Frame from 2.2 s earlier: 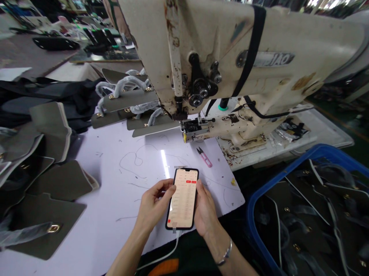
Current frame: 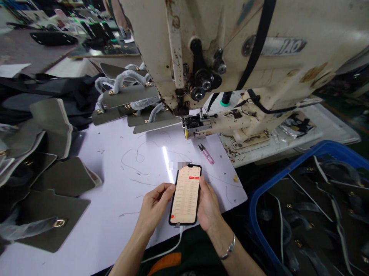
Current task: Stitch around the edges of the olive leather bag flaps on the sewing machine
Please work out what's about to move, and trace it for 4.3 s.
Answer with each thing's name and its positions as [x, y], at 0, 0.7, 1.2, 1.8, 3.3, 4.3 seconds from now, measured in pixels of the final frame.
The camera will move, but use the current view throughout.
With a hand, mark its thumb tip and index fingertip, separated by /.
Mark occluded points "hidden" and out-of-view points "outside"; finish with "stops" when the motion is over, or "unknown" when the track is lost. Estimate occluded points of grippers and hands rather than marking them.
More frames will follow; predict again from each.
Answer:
left hand: [175, 187]/[178, 192] [174, 194]/[178, 191] [175, 195]/[179, 192] [175, 197]/[177, 194] [177, 188]/[176, 197] [177, 208]/[179, 200]

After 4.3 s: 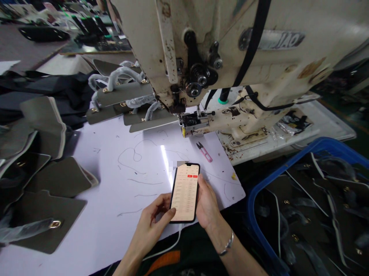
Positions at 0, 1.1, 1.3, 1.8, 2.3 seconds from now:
left hand: [175, 206]/[177, 198] [179, 206]/[179, 201] [182, 205]/[180, 201] [187, 206]/[180, 199] [187, 207]/[181, 200]

